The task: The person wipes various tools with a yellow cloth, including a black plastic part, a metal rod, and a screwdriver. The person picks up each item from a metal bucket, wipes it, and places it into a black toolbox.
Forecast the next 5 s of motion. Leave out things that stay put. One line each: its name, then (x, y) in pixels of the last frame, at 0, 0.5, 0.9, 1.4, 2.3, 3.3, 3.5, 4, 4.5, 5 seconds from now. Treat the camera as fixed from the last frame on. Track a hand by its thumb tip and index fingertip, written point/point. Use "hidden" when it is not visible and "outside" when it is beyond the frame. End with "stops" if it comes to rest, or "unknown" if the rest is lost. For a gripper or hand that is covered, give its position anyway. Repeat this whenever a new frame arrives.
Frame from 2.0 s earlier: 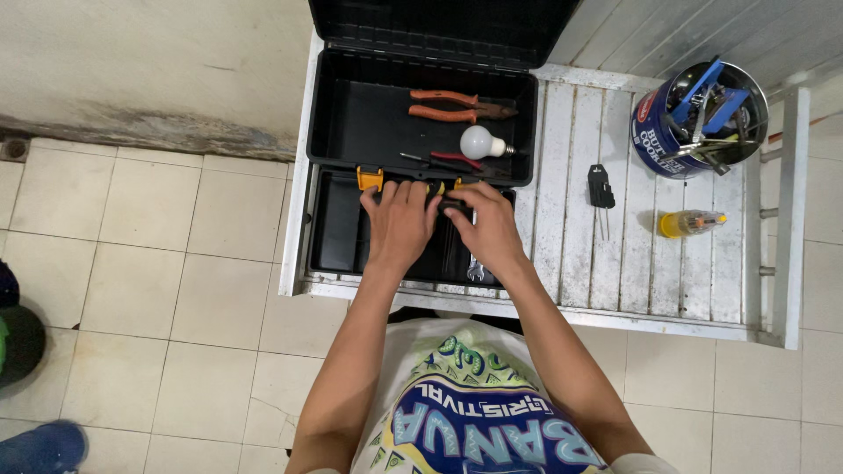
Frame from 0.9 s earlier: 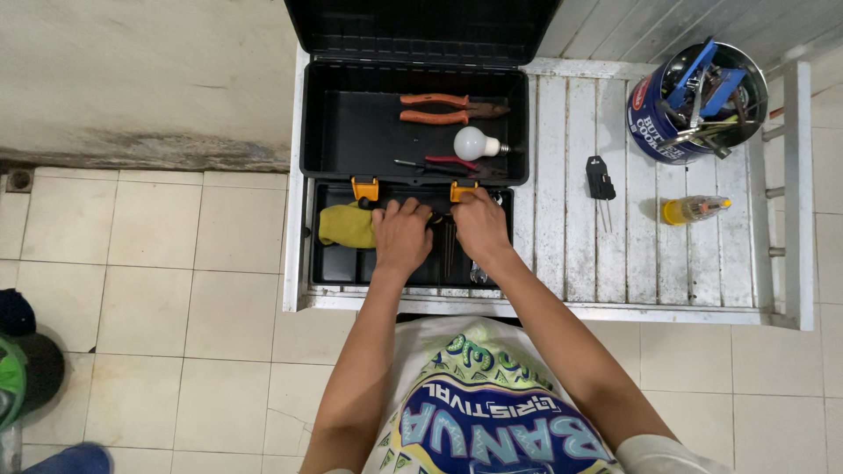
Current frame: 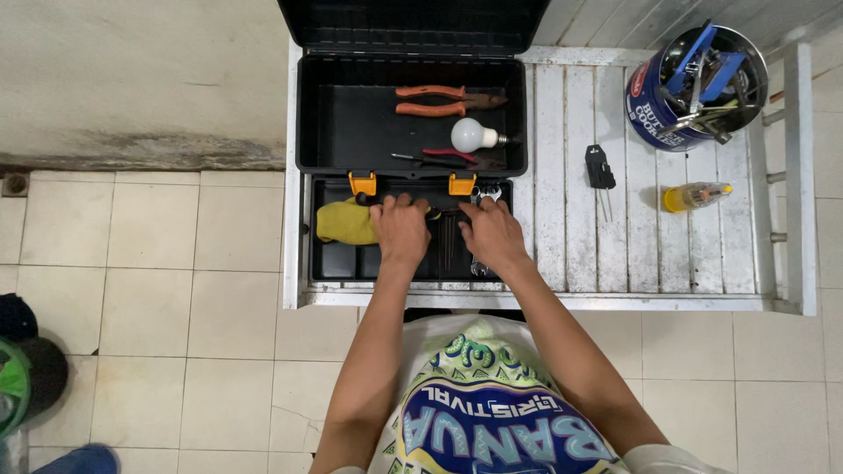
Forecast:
yellow cloth with black edging: (356, 222) (361, 222) (395, 221) (578, 201) (634, 145) (641, 139) (643, 141) (668, 131) (625, 147) (511, 185)
long dark metal rod: hidden hidden hidden hidden hidden hidden hidden (731, 113) (676, 160) (586, 183)
left hand: (416, 230)/(423, 211) (423, 223)/(420, 199) (462, 209)/(458, 193) (587, 196)/(568, 180) (634, 106)/(621, 95) (666, 86)/(655, 89) (665, 89)/(654, 90) (654, 85)/(643, 85) (699, 159)/(684, 128) (568, 188)/(559, 176)
right hand: (464, 225)/(463, 205) (469, 222)/(467, 203) (475, 223)/(474, 190) (589, 186)/(582, 180) (710, 110)/(713, 93) (709, 102)/(709, 88) (729, 91)/(734, 80) (751, 113)/(754, 114) (659, 160)/(663, 153) (602, 182)/(601, 184)

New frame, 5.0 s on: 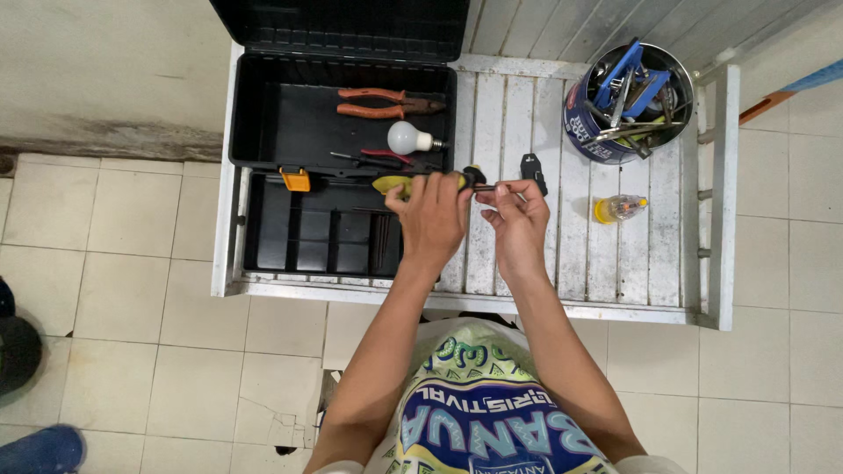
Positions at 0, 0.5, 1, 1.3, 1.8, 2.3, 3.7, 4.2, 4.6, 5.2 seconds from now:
yellow cloth with black edging: (411, 186) (354, 172) (360, 209) (392, 205) (415, 203) (422, 242) (355, 182) (372, 188) (346, 212) (364, 197)
long dark metal rod: (485, 188) (466, 183) (442, 211) (454, 214) (446, 207) (437, 214) (401, 191) (412, 192) (410, 178) (392, 202)
left hand: (466, 192)/(458, 179) (353, 176)/(351, 166) (430, 222)/(422, 197) (393, 205)/(385, 205) (413, 185)/(408, 182) (405, 196)/(408, 204) (385, 195)/(368, 177) (389, 196)/(379, 203) (333, 183)/(330, 180) (355, 188)/(345, 178)
right hand: (501, 188)/(500, 190) (497, 182)/(497, 183) (444, 218)/(442, 213) (492, 207)/(490, 201) (437, 208)/(434, 196) (458, 223)/(452, 225) (414, 198)/(407, 206) (405, 199)/(406, 199) (445, 176)/(435, 176) (416, 217)/(400, 202)

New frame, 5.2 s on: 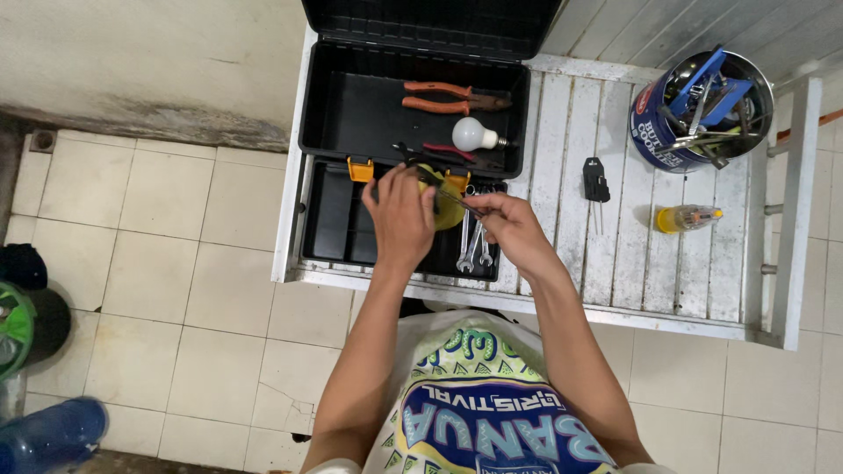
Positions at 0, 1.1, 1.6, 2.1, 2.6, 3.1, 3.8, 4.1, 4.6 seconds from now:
yellow cloth with black edging: (437, 198) (347, 224) (351, 223) (352, 226) (348, 225) (353, 220) (357, 222) (377, 212) (490, 216)
long dark metal rod: (464, 204) (427, 209) (433, 210) (431, 212) (427, 214) (435, 212) stops
left hand: (430, 189)/(419, 179) (407, 209)/(408, 199) (406, 207)/(408, 195) (406, 207)/(408, 199) (405, 207)/(404, 198) (406, 223)/(410, 204) (412, 217)/(412, 200) (434, 209)/(423, 196) (497, 191)/(497, 174)
right hand: (484, 220)/(467, 204) (454, 219)/(447, 204) (462, 226)/(457, 207) (456, 230)/(450, 208) (454, 228)/(447, 205) (458, 226)/(454, 209) (462, 228)/(459, 210) (438, 229)/(446, 193) (517, 192)/(521, 186)

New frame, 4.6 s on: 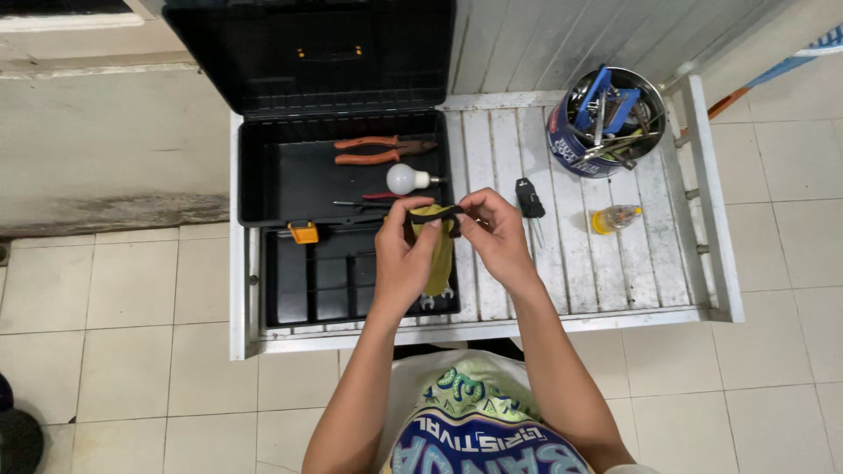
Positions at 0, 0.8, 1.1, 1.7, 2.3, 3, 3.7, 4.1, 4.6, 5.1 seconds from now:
yellow cloth with black edging: (436, 245) (564, 207) (569, 207) (567, 196) (578, 199) (576, 192) (564, 100) (547, 126) (541, 129) (557, 125)
left hand: (435, 221)/(432, 205) (564, 200)/(553, 189) (564, 200)/(553, 186) (552, 185)/(539, 186) (586, 185)/(581, 175) (575, 177)/(556, 179) (588, 109)/(576, 109) (582, 116)/(571, 115) (570, 121)/(559, 123) (548, 122)/(541, 131)
right hand: (458, 217)/(460, 210) (577, 197)/(573, 173) (582, 190)/(580, 163) (593, 177)/(599, 157) (584, 189)/(573, 169) (591, 172)/(584, 155) (628, 125)/(629, 106) (605, 130)/(622, 95) (601, 123)/(619, 98) (638, 113)/(647, 104)

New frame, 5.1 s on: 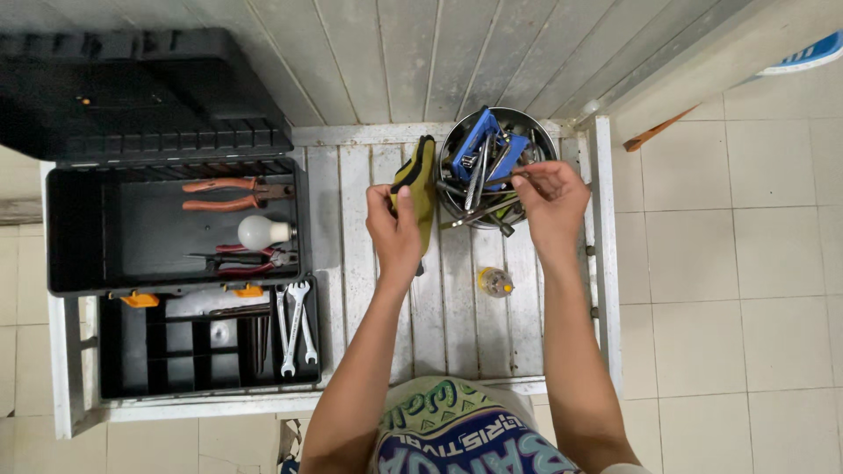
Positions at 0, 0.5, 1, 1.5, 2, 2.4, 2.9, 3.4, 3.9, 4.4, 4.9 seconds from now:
yellow cloth with black edging: (418, 191) (390, 233) (330, 324) (283, 356) (202, 359) (250, 325) (208, 355) (256, 378) (132, 392) (178, 400) (87, 419)
short dark metal bit: (507, 178) (449, 231) (357, 304) (301, 316) (285, 327) (272, 335) (272, 341) (271, 347) (234, 349) (254, 327) (179, 333)
left hand: (404, 189)/(400, 196) (420, 272)/(405, 259) (342, 323)/(331, 311) (275, 340)/(278, 335) (231, 365)/(248, 321) (255, 321)/(255, 315) (216, 368)/(214, 321) (252, 350)/(252, 347) (182, 384)/(184, 346) (152, 351)/(147, 332) (151, 360)/(139, 339)
right hand: (516, 178)/(525, 169) (434, 250)/(437, 240) (369, 301)/(373, 292) (313, 315)/(315, 312) (293, 326)/(278, 321) (280, 342)/(274, 332) (281, 335)/(276, 322) (281, 347)/(289, 336) (265, 333)/(272, 331) (273, 323)/(282, 320) (214, 322)/(220, 319)

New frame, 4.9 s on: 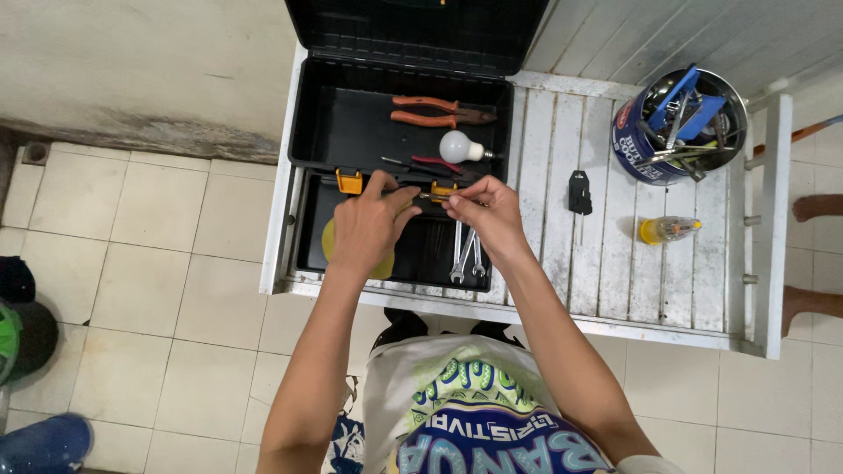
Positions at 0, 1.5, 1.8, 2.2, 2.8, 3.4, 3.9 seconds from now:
yellow cloth with black edging: (353, 250) (346, 245) (349, 244) (353, 243) (453, 227) (569, 207) (593, 193)
short dark metal bit: (436, 196) (435, 206) (438, 210) (437, 216) hidden hidden hidden
left hand: (419, 210)/(416, 189) (416, 209)/(415, 207) (415, 214)/(416, 213) (413, 219)/(413, 203) (470, 182)/(463, 173) (581, 172)/(577, 164) (605, 156)/(600, 152)
right hand: (455, 198)/(462, 196) (462, 215)/(455, 205) (462, 228)/(451, 210) (464, 231)/(452, 213) (496, 207)/(487, 192) (632, 197)/(633, 179) (684, 171)/(686, 152)

